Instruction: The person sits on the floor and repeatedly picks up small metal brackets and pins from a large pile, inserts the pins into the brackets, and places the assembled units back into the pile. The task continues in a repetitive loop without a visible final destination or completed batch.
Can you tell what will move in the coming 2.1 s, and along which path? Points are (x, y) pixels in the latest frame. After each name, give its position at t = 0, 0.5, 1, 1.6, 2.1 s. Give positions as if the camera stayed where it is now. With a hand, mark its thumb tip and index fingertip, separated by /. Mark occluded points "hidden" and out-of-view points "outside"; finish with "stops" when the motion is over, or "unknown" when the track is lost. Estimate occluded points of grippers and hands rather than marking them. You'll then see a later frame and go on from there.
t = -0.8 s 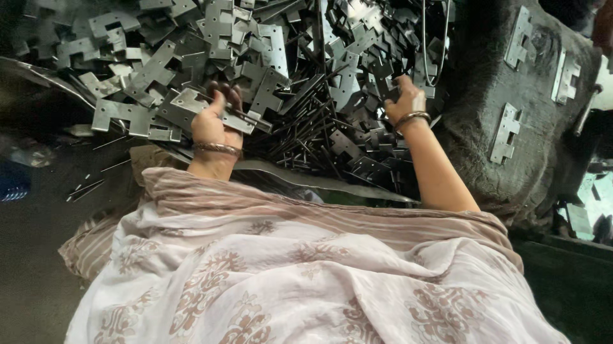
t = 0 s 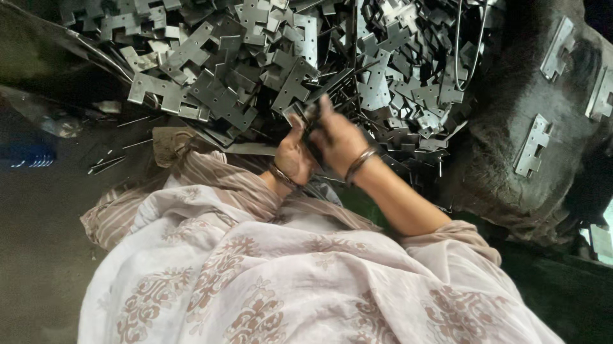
steel hinge leaf with pin: (301, 119) (371, 117) (405, 110) (455, 108) (439, 109)
notched steel hinge leaf: (312, 129) (375, 120) (407, 114) (455, 112) (440, 112)
notched steel hinge leaf: hidden hidden (264, 119) (278, 125) (269, 108)
left hand: (292, 116)/(315, 108) (277, 108)/(287, 98) (260, 129)/(257, 108) (276, 107)/(282, 85) (285, 133)/(288, 129)
right hand: (319, 136)/(323, 92) (388, 131)/(382, 107) (416, 127)/(428, 103) (451, 139)/(466, 112) (445, 135)/(456, 108)

